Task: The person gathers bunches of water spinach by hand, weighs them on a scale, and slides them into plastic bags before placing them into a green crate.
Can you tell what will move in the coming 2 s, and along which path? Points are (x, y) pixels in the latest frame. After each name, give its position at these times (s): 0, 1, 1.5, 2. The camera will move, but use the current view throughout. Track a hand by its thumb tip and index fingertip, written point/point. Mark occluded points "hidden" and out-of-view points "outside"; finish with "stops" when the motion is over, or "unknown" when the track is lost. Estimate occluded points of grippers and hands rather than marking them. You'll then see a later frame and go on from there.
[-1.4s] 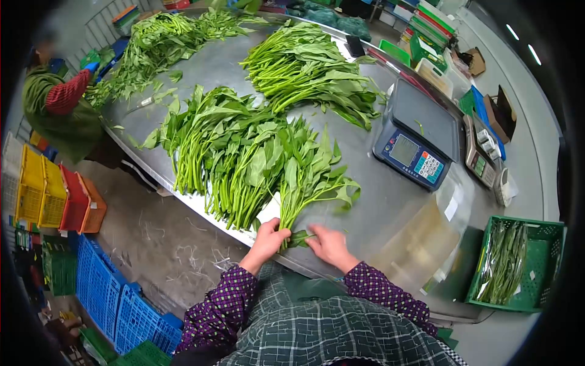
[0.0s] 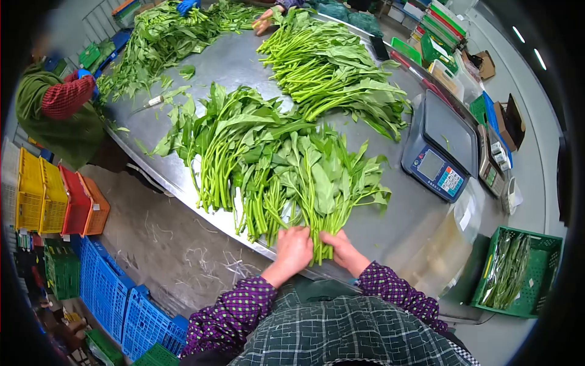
left hand: (307, 238)/(307, 229) (315, 245)/(316, 235) (286, 240)/(267, 229) (317, 248)/(314, 244)

